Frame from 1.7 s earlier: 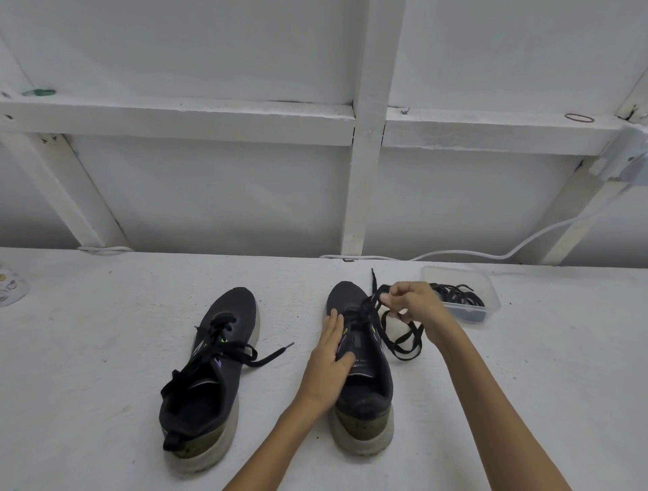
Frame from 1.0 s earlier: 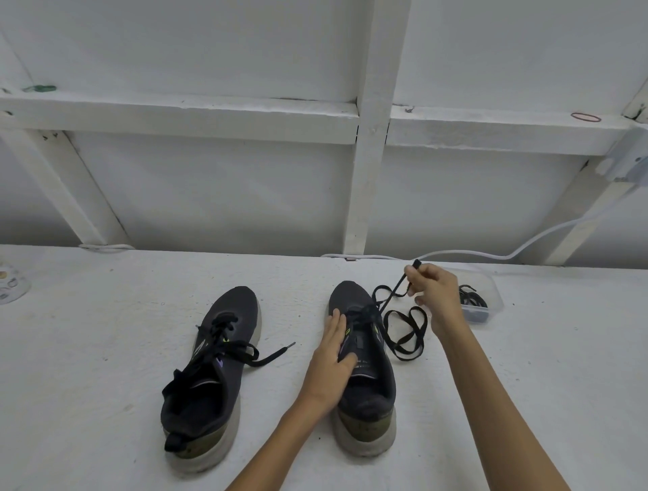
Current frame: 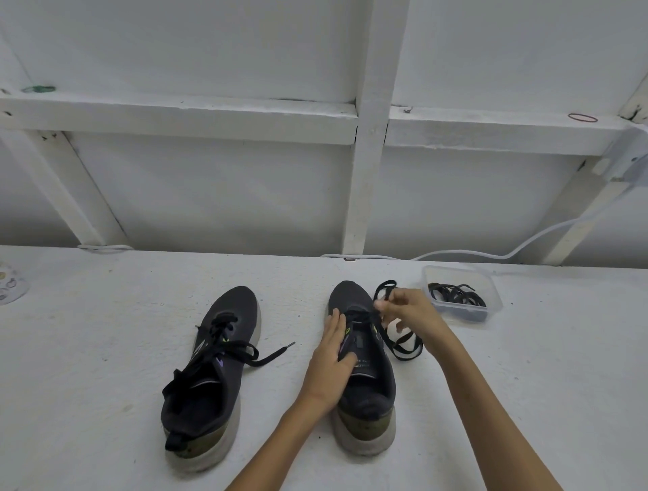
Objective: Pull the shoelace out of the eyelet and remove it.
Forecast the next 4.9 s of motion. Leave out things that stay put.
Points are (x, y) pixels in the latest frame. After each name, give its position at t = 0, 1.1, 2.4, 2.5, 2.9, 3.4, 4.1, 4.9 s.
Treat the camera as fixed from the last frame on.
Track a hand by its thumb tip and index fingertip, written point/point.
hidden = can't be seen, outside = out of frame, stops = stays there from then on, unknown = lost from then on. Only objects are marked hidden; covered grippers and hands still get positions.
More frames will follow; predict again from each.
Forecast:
black shoelace: (391, 326) (389, 303) (391, 306) (392, 306) (393, 302) (393, 307) (394, 310) (394, 312)
left hand: (349, 352)/(342, 311) (365, 317)/(365, 315) (365, 324)/(366, 323) (364, 323)/(367, 324) (366, 319)/(366, 320) (337, 323)/(341, 313) (340, 307)/(337, 310) (338, 294)/(336, 294)
right hand: (375, 302)/(384, 310) (373, 319)/(371, 320) (373, 318)/(370, 321) (373, 318)/(370, 318) (378, 312)/(379, 324) (386, 310)/(389, 332) (358, 331)/(364, 307) (363, 335)/(364, 308)

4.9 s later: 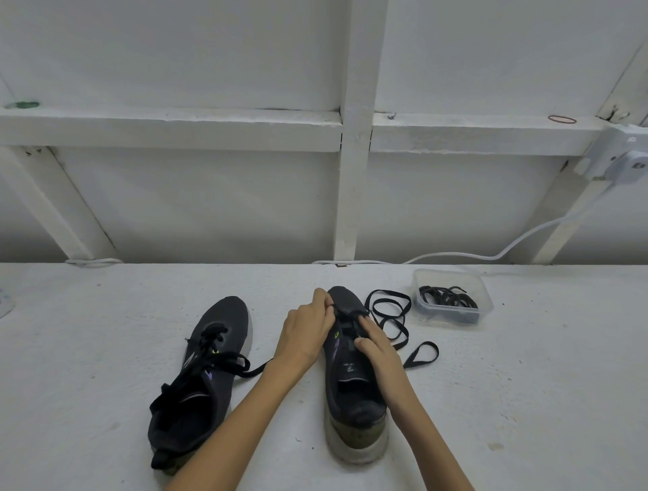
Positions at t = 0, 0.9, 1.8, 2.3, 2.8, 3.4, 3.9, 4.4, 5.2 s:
black shoelace: (385, 317) (380, 316) (353, 316) (354, 317) (357, 316) (350, 315) (345, 311) (340, 310) (316, 290)
left hand: (328, 300)/(326, 301) (338, 314)/(330, 318) (295, 266)/(295, 274) (298, 275)/(298, 280) (334, 317)/(329, 321) (328, 308)/(325, 312) (341, 324)/(334, 323) (332, 308)/(329, 311) (325, 318)/(322, 330)
right hand: (354, 341)/(355, 314) (353, 340)/(353, 317) (353, 340)/(355, 317) (353, 340)/(355, 318) (356, 341)/(355, 317) (352, 339)/(354, 317) (354, 340)/(355, 316) (351, 338)/(355, 316) (341, 333)/(334, 324)

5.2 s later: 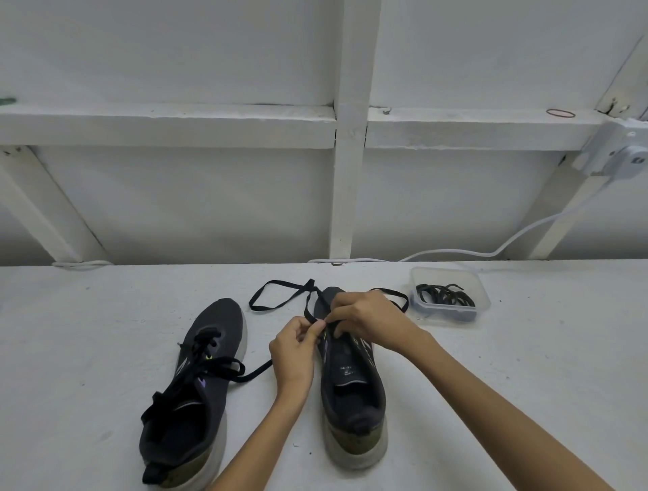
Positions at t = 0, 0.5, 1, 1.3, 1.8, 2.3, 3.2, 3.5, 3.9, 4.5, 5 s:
black shoelace: (312, 292) (330, 306) (329, 306) (329, 306) (338, 312) (345, 312) (361, 315) (354, 313) stops
left hand: (321, 320)/(318, 332) (300, 313)/(298, 315) (360, 340)/(323, 309) (354, 339)/(325, 309) (359, 340)/(326, 306) (361, 340)/(330, 309) stops
right hand: (337, 335)/(330, 325) (363, 296)/(356, 285) (350, 327)/(349, 322) (353, 315)/(354, 317) (353, 323)/(356, 323) (362, 295)/(364, 300) (369, 283)/(375, 292) (356, 314)/(367, 322) (355, 311)/(360, 315) (355, 318)/(367, 324) (354, 315)/(367, 325)

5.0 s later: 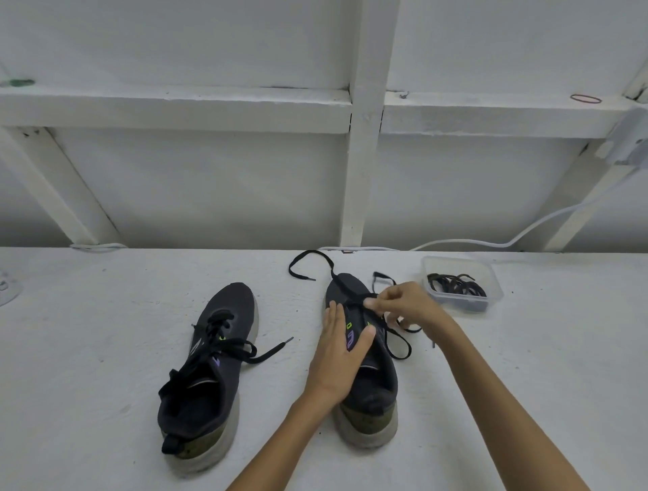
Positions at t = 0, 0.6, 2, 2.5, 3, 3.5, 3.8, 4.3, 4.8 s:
black shoelace: (367, 300) (376, 293) (386, 301) (393, 294) (388, 287) stops
left hand: (373, 325)/(339, 297) (372, 324)/(339, 297) (371, 325)/(338, 297) (371, 325)/(338, 297) (370, 324)/(339, 297) (374, 311)/(364, 291) (357, 296)/(356, 300) (356, 309)/(347, 319) (349, 304)/(352, 306)
right hand: (365, 301)/(377, 312) (363, 302)/(377, 312) (372, 289)/(376, 299) (419, 238)/(415, 243) (369, 294)/(379, 303) (365, 303)/(369, 308) (368, 302)/(370, 306) (368, 305)/(364, 303) (364, 313)/(361, 308)

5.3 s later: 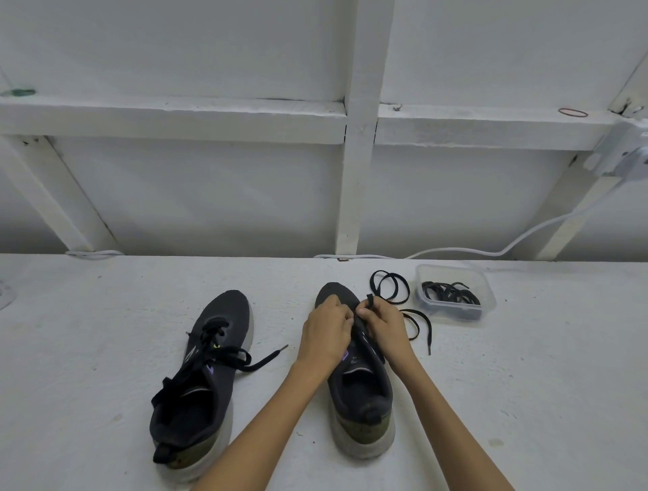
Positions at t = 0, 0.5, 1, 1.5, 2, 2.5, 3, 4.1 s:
black shoelace: (383, 298) (381, 298) (386, 302) (390, 303) (383, 305) (379, 302) (362, 287) (346, 277)
left hand: (347, 312)/(349, 316) (348, 312)/(349, 315) (319, 313)/(324, 303) (331, 303)/(330, 305) (337, 316)/(328, 313) (334, 302)/(324, 303) (299, 263)/(297, 267) (313, 286)/(312, 287)
right hand: (360, 310)/(358, 316) (359, 313)/(359, 318) (362, 308)/(367, 323) (345, 330)/(355, 305) (341, 331)/(353, 304) (342, 333)/(351, 305) stops

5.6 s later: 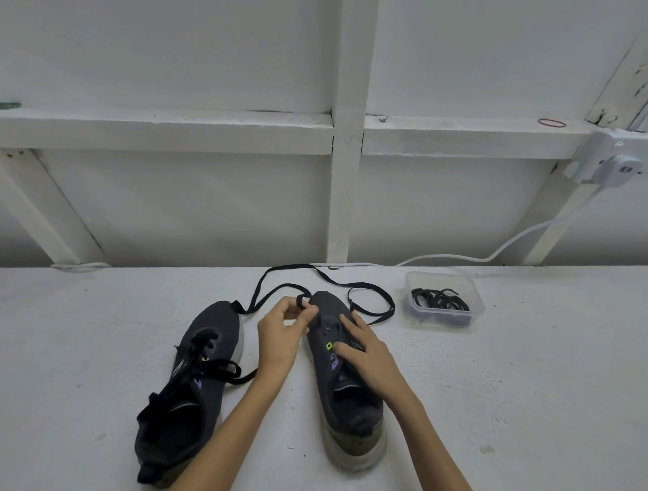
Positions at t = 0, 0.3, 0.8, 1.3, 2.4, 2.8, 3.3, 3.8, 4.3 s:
black shoelace: (314, 273) (309, 276) (309, 277) (301, 280) (304, 325) (319, 330) (312, 312) (304, 317) (316, 320)
left hand: (315, 310)/(311, 310) (322, 325)/(317, 324) (308, 318)/(310, 327) (309, 305)/(317, 311) (314, 290)/(347, 315) (339, 311)/(365, 327) (330, 302)/(355, 302) (322, 303)/(341, 304) (308, 285)/(351, 308)
right hand: (332, 343)/(336, 311) (334, 329)/(332, 324) (330, 325)/(328, 325) (318, 312)/(317, 307) (312, 345)/(317, 344) (330, 304)/(310, 299) (324, 324)/(318, 335) (317, 301)/(315, 317) (302, 274)/(304, 284)

